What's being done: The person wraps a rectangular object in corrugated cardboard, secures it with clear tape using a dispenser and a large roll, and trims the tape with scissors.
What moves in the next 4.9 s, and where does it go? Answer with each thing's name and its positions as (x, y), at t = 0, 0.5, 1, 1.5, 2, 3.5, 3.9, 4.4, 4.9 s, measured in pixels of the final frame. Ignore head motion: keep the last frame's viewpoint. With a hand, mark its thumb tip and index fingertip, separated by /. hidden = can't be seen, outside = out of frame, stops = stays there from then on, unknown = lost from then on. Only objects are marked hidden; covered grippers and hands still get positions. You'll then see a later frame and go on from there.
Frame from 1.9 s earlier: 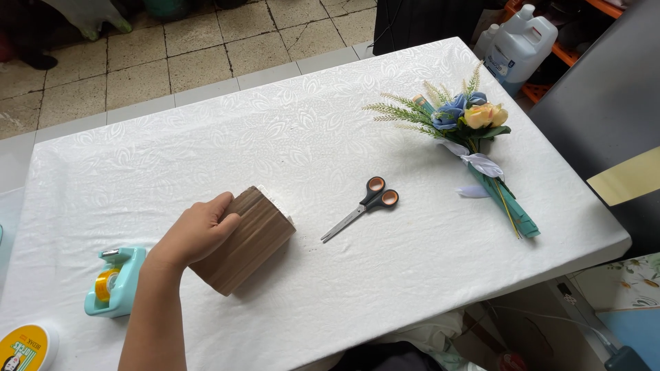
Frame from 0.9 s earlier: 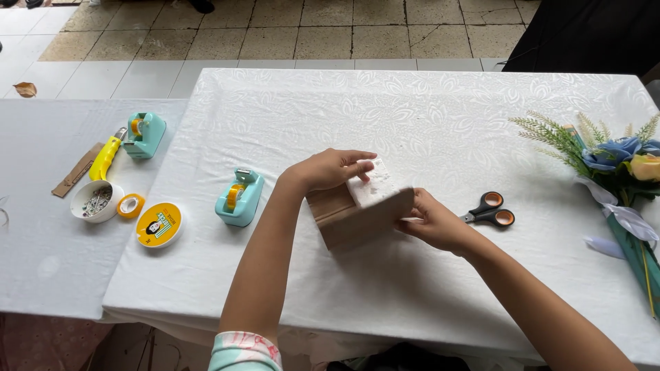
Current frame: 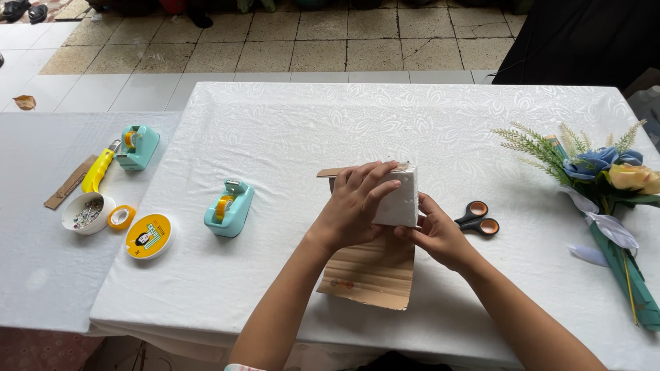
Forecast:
brown corrugated cardboard sheet: (369, 258) (399, 258) (421, 215) (412, 216) (404, 230) (402, 233) (380, 202) (383, 200) (411, 198)
white styrofoam block: (395, 198) (418, 212) (410, 183) (370, 172) (410, 184) (399, 186) (390, 181) (401, 186) (380, 185)
left hand: (384, 224)/(399, 185) (405, 237)/(408, 175) (406, 203)/(392, 168) (370, 176)/(351, 163) (406, 203)/(379, 173) (413, 218)/(384, 165) (409, 217)/(357, 153) (415, 219)/(367, 162) (400, 220)/(360, 158)
right hand: (397, 235)/(400, 193) (422, 239)/(423, 200) (424, 203)/(436, 168) (425, 211)/(431, 206) (408, 221)/(412, 223) (421, 219)/(418, 218) (418, 213)/(417, 209) (414, 235)/(438, 179) (437, 203)/(450, 193)

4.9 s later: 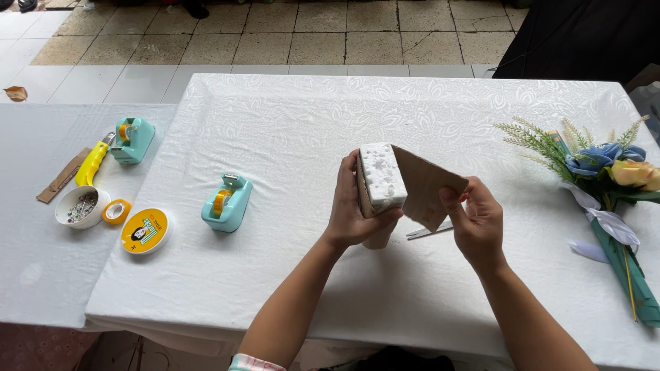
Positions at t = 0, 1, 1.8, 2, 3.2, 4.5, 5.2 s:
brown corrugated cardboard sheet: (412, 191) (396, 226) (410, 219) (406, 233) (434, 220) (450, 196) (442, 188)
white styrofoam block: (382, 177) (389, 176) (402, 168) (387, 185) (393, 211) (397, 204) hidden
left hand: (401, 213)/(361, 149) (399, 198)/(384, 161) (414, 220)/(372, 152) (404, 233)/(400, 161) (408, 243)/(409, 173) (412, 210)/(411, 188) (411, 211)/(412, 193)
right hand: (438, 196)/(452, 185) (405, 215)/(407, 194) (425, 216)/(445, 175) (419, 224)/(432, 180) (438, 236)/(428, 203) outside unknown

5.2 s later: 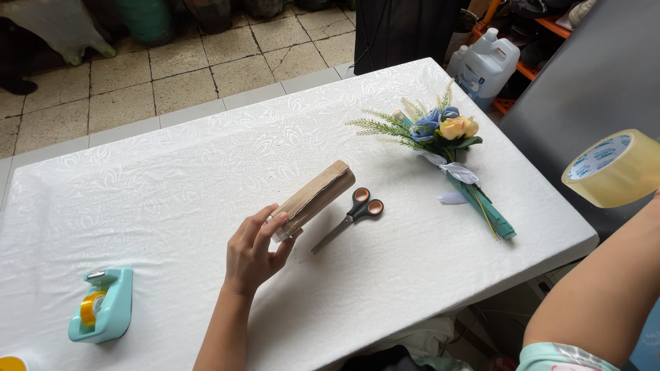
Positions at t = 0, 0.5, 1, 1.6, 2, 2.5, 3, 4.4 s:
brown corrugated cardboard sheet: (312, 200) (303, 196) (294, 190) (296, 191) (295, 192) (295, 193) (294, 191) (270, 180)
large clear tape roll: (503, 216) (393, 255) (329, 267) (327, 266) (323, 264) (326, 262) (326, 260) (312, 254)
left hand: (296, 232)/(286, 217) (288, 234)/(289, 224) (288, 232)/(288, 227) (290, 232)/(285, 228) (289, 233)/(286, 230) (288, 233)/(297, 229) (285, 235)/(292, 228) (268, 231)/(272, 233)

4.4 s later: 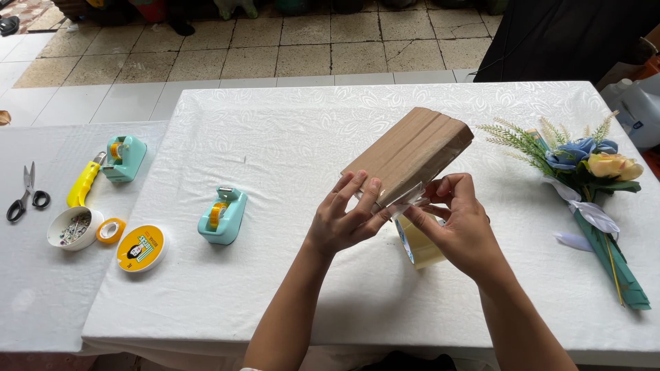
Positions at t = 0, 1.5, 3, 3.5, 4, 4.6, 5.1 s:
brown corrugated cardboard sheet: (409, 157) (428, 168) (463, 213) (418, 165) (379, 133) (375, 130) (365, 138)
white styrofoam block: hidden (375, 186) (390, 202) hidden hidden (319, 166) (322, 164)
large clear tape roll: (421, 240) (407, 249) (407, 268) (392, 234) (400, 222) (394, 204) (395, 214)
left hand: (388, 203)/(395, 206) (400, 207)/(406, 211) (413, 222)/(421, 228) (383, 201)/(379, 194) (356, 171)/(334, 160) (348, 164)/(318, 148) (344, 158)/(320, 145)
right hand: (404, 209)/(436, 195) (433, 208)/(425, 194) (419, 182)/(416, 165) (428, 236)/(447, 203) (422, 228)/(417, 228) (398, 192)/(405, 198) (400, 191)/(403, 207)

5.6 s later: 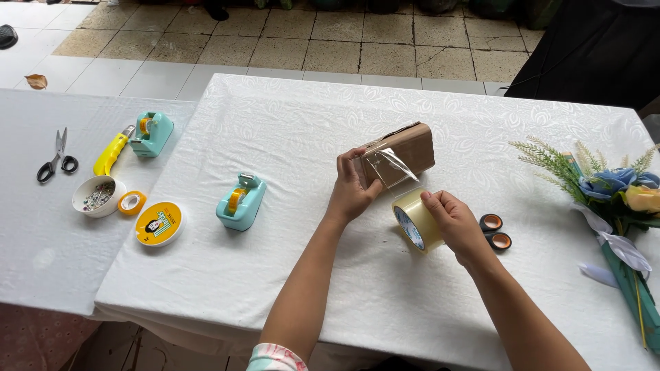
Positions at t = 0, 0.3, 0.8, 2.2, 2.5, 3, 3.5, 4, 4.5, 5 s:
brown corrugated cardboard sheet: (397, 156) (393, 155) (400, 145) (429, 170) (427, 165) (424, 161) (404, 139) (399, 136) (406, 143) (415, 146)
large clear tape roll: (419, 220) (417, 220) (419, 216) (423, 220) (430, 213) (427, 212) (415, 202) (417, 203) (418, 206) (418, 209)
left hand: (379, 184)/(363, 153) (370, 165)/(355, 145) (364, 162)/(354, 143) (387, 163)/(385, 179) (390, 165)/(401, 170) (416, 193)/(389, 169) (397, 167)/(371, 157) (387, 164)/(362, 154) (390, 167)/(368, 157) (399, 172)/(375, 160)
right hand: (426, 194)/(426, 213) (413, 203)/(416, 214) (414, 201)/(418, 212) (413, 201)/(423, 200) (420, 197)/(430, 203) (413, 208)/(421, 197) (416, 210)/(418, 211) (415, 200)/(421, 205) (416, 194)/(422, 202) (417, 193)/(420, 202)

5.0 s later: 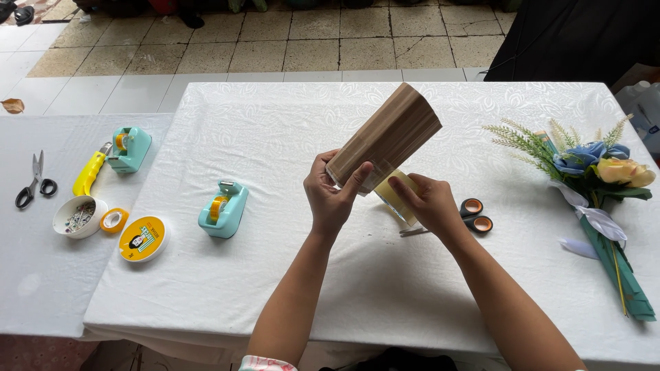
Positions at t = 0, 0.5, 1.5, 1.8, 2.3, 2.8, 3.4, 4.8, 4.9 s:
brown corrugated cardboard sheet: (384, 138) (385, 139) (398, 148) (401, 152) (397, 151) (400, 139) (359, 120) (444, 122) (440, 124)
white styrofoam block: hidden hidden (342, 157) (345, 152) (338, 152) (345, 153) (307, 150) (356, 110) (362, 108)
large clear tape roll: (398, 199) (400, 202) (372, 205) (370, 208) (370, 207) (386, 213) (377, 212) (360, 218) (353, 214)
black and orange scissors: (467, 218) (467, 218) (459, 220) (467, 223) (458, 222) (433, 258) (423, 259) (458, 209) (453, 203)
left hand: (370, 165)/(347, 155) (368, 159)/(349, 152) (363, 176)/(331, 168) (363, 175)/(341, 163) (358, 173)/(333, 159) (364, 161)/(342, 159) (344, 154)/(336, 146) (373, 147)/(337, 120) (371, 145)/(334, 114)
right hand: (395, 184)/(400, 192) (394, 185)/(401, 195) (482, 239)/(474, 221) (499, 242)/(481, 226) (493, 240)/(469, 220) (399, 250)/(415, 241) (405, 241)/(414, 230) (476, 255)/(485, 221) (464, 249)/(481, 215)

